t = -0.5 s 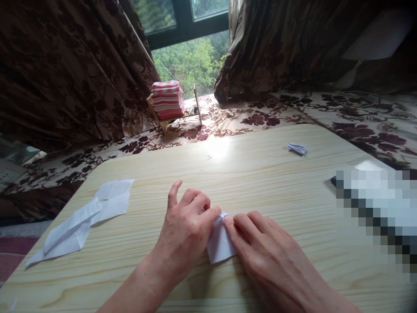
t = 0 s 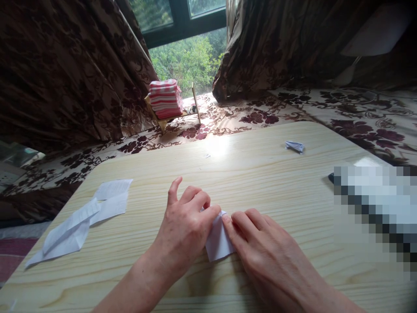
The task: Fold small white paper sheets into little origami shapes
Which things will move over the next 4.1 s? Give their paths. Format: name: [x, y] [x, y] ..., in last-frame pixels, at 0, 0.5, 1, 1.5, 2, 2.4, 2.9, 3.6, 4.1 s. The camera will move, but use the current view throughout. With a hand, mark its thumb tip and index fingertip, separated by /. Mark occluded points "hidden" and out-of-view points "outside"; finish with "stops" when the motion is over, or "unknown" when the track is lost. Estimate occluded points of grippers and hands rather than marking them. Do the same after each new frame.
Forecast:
right hand: [242, 239]/[225, 222] [242, 239]/[226, 224] [241, 239]/[227, 227] [245, 240]/[225, 225] [242, 238]/[228, 232] [244, 239]/[227, 231] [247, 240]/[227, 229] [245, 241]/[228, 230] [242, 238]/[227, 226]

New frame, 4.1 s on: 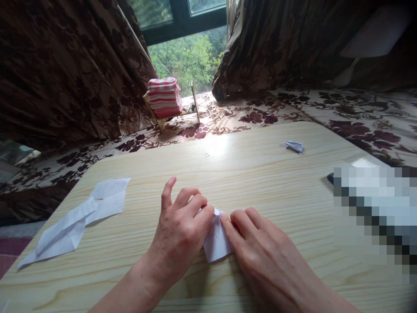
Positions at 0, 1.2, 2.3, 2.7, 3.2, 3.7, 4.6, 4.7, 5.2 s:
small folded white paper: [216, 237] [212, 237] [209, 225] [200, 223] [199, 223] [202, 222] stops
left hand: [213, 210]/[214, 217] [197, 213]/[201, 215] [188, 215]/[189, 203] [189, 216]/[197, 210] [188, 212]/[195, 218] [190, 213]/[191, 211] [190, 212]/[194, 208] [191, 211]/[195, 208] [194, 209]/[199, 207]
right hand: [241, 239]/[225, 226] [234, 234]/[217, 225] [211, 206]/[214, 213] [207, 203]/[208, 206] [209, 206]/[206, 204] [205, 203]/[205, 205] [206, 204]/[207, 209] [206, 204]/[207, 208] [205, 203]/[205, 204]

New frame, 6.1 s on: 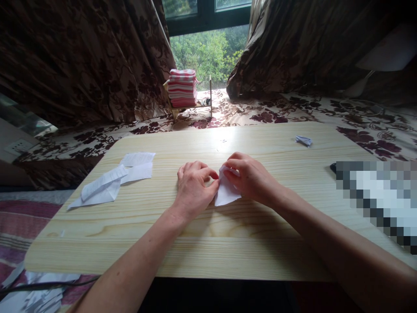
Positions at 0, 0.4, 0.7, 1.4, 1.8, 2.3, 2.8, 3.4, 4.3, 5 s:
left hand: [218, 180]/[219, 181] [220, 183]/[222, 182] [221, 183]/[226, 181] [224, 183]/[227, 181] [224, 185]/[227, 183] [224, 185]/[227, 184] [227, 183]/[225, 185] [223, 180]/[223, 183] [226, 182]/[223, 187] [225, 183]/[223, 187]
right hand: [227, 171]/[224, 176] [229, 173]/[224, 176] [229, 173]/[222, 177] [231, 175]/[222, 176] [234, 176]/[224, 178] [232, 178]/[225, 181] [231, 176]/[226, 181] [233, 175]/[227, 179] [229, 176]/[227, 182] [231, 176]/[229, 182]

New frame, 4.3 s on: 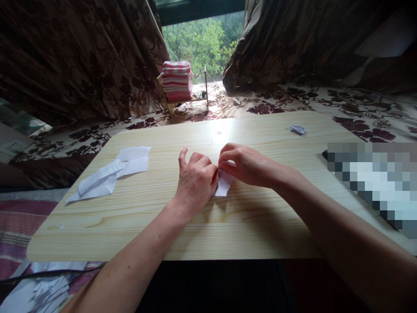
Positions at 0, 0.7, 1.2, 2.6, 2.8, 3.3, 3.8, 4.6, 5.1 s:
small folded white paper: [223, 181] [223, 180] [223, 180] [222, 182] [222, 183] [223, 182] [223, 179] [223, 162] [220, 161]
left hand: [219, 171]/[217, 177] [219, 172]/[217, 177] [216, 174]/[219, 172] [218, 176]/[219, 177] [219, 176]/[220, 176] [219, 176]/[219, 176] [217, 176]/[218, 178] [216, 147]/[220, 154] [213, 143]/[218, 147]
right hand: [222, 165]/[221, 172] [225, 166]/[223, 172] [224, 166]/[224, 173] [224, 163]/[222, 168] [226, 164]/[223, 169] [223, 165]/[224, 171] [231, 171]/[234, 167] [224, 153]/[226, 163] [221, 152]/[221, 159]

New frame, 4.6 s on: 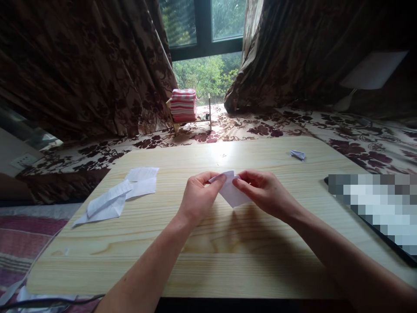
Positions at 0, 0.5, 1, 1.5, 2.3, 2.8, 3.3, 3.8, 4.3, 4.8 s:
small folded white paper: [233, 190] [230, 189] [234, 192] [226, 194] [234, 207] [235, 210] [235, 211] stops
left hand: [227, 176]/[229, 181] [223, 172]/[228, 175] [231, 180]/[233, 183] [230, 179]/[232, 183] [222, 189]/[224, 194] [223, 191]/[226, 194] [223, 194]/[228, 195] [225, 196]/[227, 197] stops
right hand: [233, 181]/[235, 190] [232, 181]/[231, 186] [233, 179]/[237, 181] [233, 182]/[236, 184] [237, 191]/[236, 189] [236, 194]/[236, 193] [236, 194]/[236, 189] [235, 196]/[232, 198] [245, 210]/[243, 215] [249, 217]/[242, 214]

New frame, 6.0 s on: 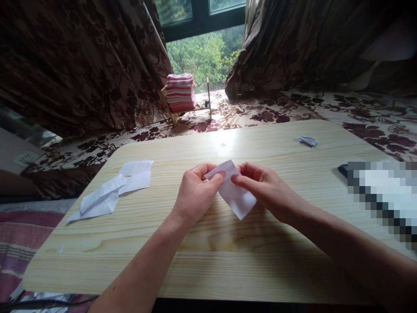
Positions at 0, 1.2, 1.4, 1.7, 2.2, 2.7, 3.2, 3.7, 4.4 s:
small folded white paper: [233, 190] [225, 192] stops
left hand: [224, 173]/[225, 176] [226, 203]/[227, 200] [227, 204]/[228, 198] [225, 204]/[226, 198] [224, 204]/[225, 197] [224, 204]/[225, 195] [225, 205]/[225, 198] [225, 203]/[224, 192] [225, 204]/[228, 192]
right hand: [231, 178]/[232, 180] [235, 183]/[237, 189] [231, 187]/[236, 191] [233, 187]/[234, 190] [229, 184]/[231, 191] [241, 189]/[231, 192] [243, 190]/[229, 193] [241, 190]/[227, 194] [238, 192]/[229, 195]

